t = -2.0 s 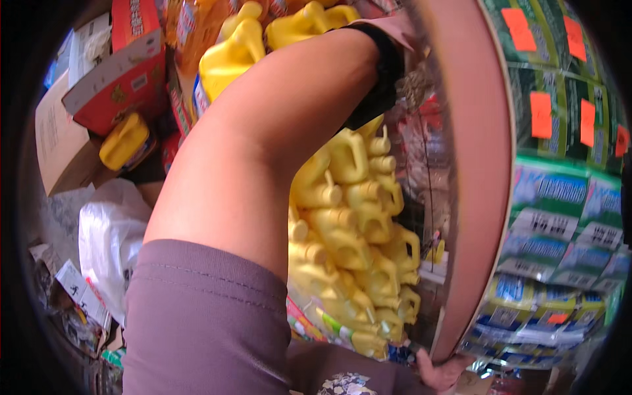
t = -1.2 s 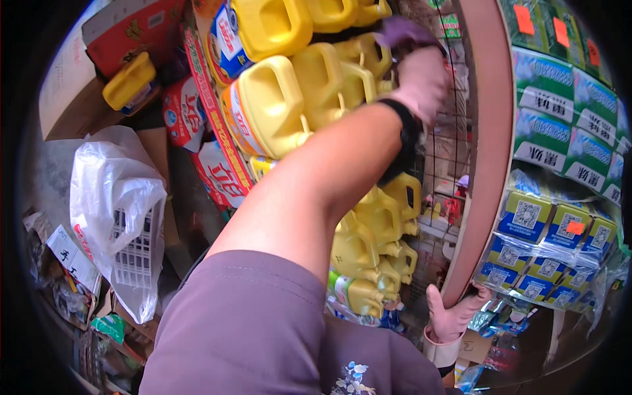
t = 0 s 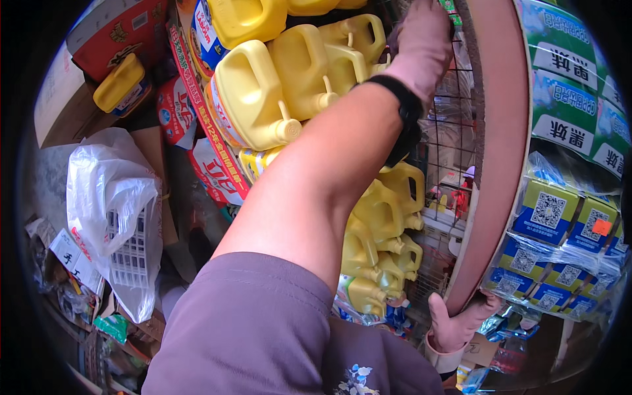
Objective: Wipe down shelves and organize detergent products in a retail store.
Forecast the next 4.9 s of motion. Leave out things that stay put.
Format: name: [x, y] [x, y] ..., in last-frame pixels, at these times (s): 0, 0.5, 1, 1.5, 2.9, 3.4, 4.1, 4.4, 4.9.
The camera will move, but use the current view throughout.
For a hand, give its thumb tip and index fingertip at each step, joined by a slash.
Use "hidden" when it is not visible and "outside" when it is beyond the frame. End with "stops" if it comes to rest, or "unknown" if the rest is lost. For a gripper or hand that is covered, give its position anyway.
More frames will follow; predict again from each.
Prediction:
purple cleaning cloth: [397, 36] [414, 98] hidden hidden [300, 213] [184, 312] [212, 339] [240, 346] [241, 327]
left hand: [443, 30]/[443, 16] [436, 129]/[431, 121] [430, 160]/[431, 155] [426, 72]/[440, 71] [270, 214]/[284, 167] [198, 314]/[201, 289] [212, 332]/[214, 326] [242, 342]/[236, 337] [246, 325]/[234, 315]
right hand: [427, 301]/[486, 281] [419, 300]/[480, 275] [424, 290]/[469, 269] [431, 282]/[471, 265] [439, 263]/[479, 246] [441, 264]/[486, 249] [226, 348]/[224, 334] [238, 346]/[227, 339] [246, 335]/[240, 332]

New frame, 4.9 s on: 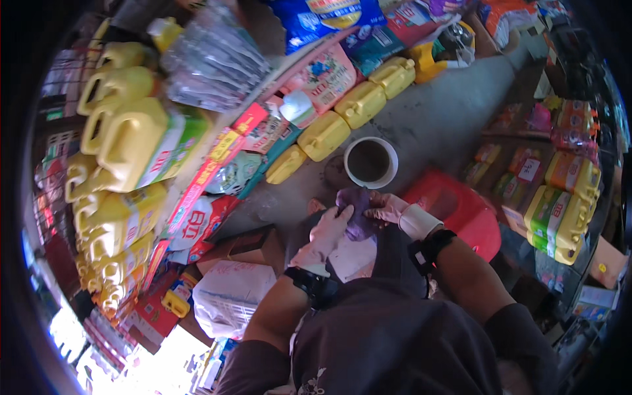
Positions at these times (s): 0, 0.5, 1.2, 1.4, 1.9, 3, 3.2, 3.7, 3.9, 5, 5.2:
purple cleaning cloth: [355, 211] [370, 162] hidden hidden hidden [343, 173] [345, 173] [350, 170] [342, 166] [354, 170] [350, 173]
left hand: [350, 207]/[346, 209] [359, 176]/[347, 174] [337, 177]/[336, 177] [332, 172]/[331, 173] [342, 169]/[343, 164] [335, 161]/[343, 155] [340, 163]/[346, 159] [339, 169]/[342, 166] [333, 167]/[338, 169] [347, 172]/[349, 171] [343, 171]/[344, 167]
right hand: [364, 212]/[365, 214] [380, 174]/[382, 161] [354, 167]/[354, 165] [351, 169]/[352, 168] [349, 171]/[348, 168] [342, 172]/[337, 160] [336, 171]/[334, 171] [340, 152]/[346, 151] [341, 152]/[347, 152] [338, 178]/[344, 175] [348, 161]/[354, 160]

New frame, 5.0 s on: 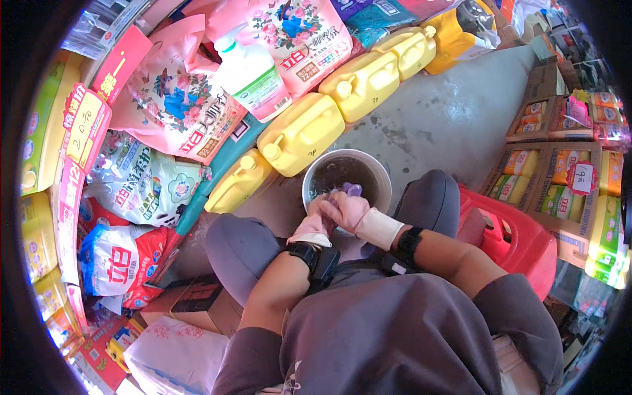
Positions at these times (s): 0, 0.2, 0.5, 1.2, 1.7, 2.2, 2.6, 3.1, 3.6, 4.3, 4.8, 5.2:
purple cleaning cloth: [348, 193] [342, 196] [328, 193] [331, 205] [338, 182] [343, 196] [342, 193] [358, 191] [350, 187] [344, 190] [339, 199] [349, 185]
left hand: [337, 195]/[339, 194] [331, 194]/[333, 188] [332, 193]/[335, 192] [327, 181]/[342, 185] [328, 188]/[327, 175] [342, 206]/[334, 193] [343, 203]/[336, 186] [343, 193]/[336, 192] [346, 194]/[341, 189] [343, 190]/[342, 195] [322, 181]/[341, 185] [353, 196]/[358, 201]
right hand: [323, 205]/[332, 201] [339, 177]/[347, 177] [343, 188]/[343, 170] [325, 194]/[327, 196] [353, 176]/[356, 170] [361, 205]/[359, 192] [361, 200]/[361, 196] [381, 196]/[381, 191] [361, 199]/[362, 187] [350, 203]/[346, 198] [346, 203]/[345, 189] [367, 193]/[354, 185]

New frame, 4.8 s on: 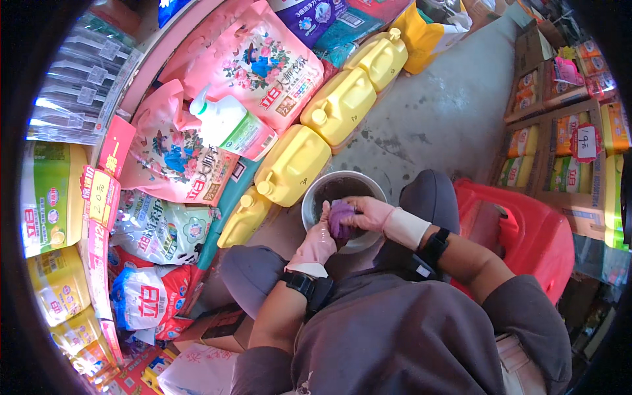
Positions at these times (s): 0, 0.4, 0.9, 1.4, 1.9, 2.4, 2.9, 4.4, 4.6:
purple cleaning cloth: [341, 218] [344, 205] [340, 208] [338, 212] [334, 214] [336, 211] hidden hidden hidden
left hand: [324, 203]/[342, 204] [351, 214]/[358, 218] [349, 222]/[354, 221] [348, 225]/[352, 224] [346, 221]/[347, 222] [346, 220]/[348, 222] [344, 222]/[347, 225] [353, 236]/[343, 240] [353, 239]/[351, 245]
right hand: [346, 222]/[345, 208] [361, 210]/[348, 204] [345, 215]/[330, 207] [328, 216]/[331, 215] [327, 197]/[323, 196] [325, 200]/[327, 200] [338, 225]/[319, 208] [353, 228]/[333, 226] [354, 231]/[330, 223]

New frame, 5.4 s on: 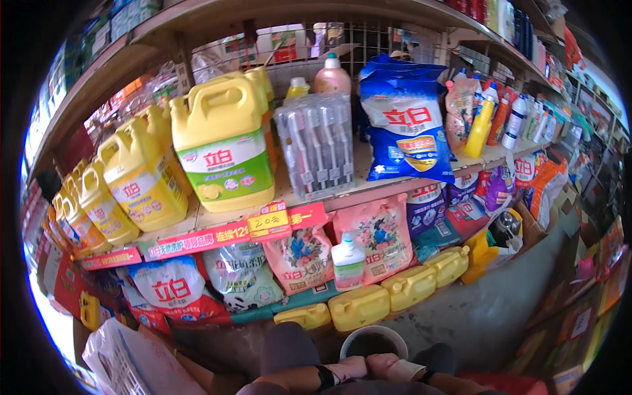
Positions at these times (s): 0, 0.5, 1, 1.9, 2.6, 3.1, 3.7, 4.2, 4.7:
purple cleaning cloth: hidden hidden hidden hidden [390, 357] [409, 259] outside hidden [133, 23]
left hand: [367, 367]/[366, 368] [369, 364]/[369, 363] [370, 361]/[370, 356] [370, 351]/[361, 362] [358, 314]/[345, 372] [301, 290]/[307, 270] outside unknown
right hand: [371, 367]/[371, 365] [373, 363]/[374, 363] [375, 359]/[376, 359] [362, 362]/[357, 360] [421, 356]/[410, 348] [526, 221]/[474, 194] unknown

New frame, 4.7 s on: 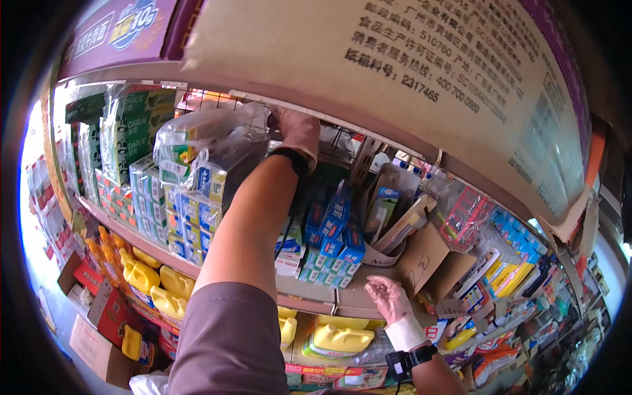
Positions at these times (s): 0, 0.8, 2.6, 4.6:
purple cleaning cloth: [275, 122] [340, 148] [274, 106] [365, 309]
left hand: [317, 109]/[311, 99] [329, 146]/[343, 129] [286, 117]/[281, 113] [354, 314]/[363, 284]
right hand: [367, 288]/[368, 278] [365, 289]/[366, 278] [365, 288]/[365, 279] [388, 351]/[392, 330]

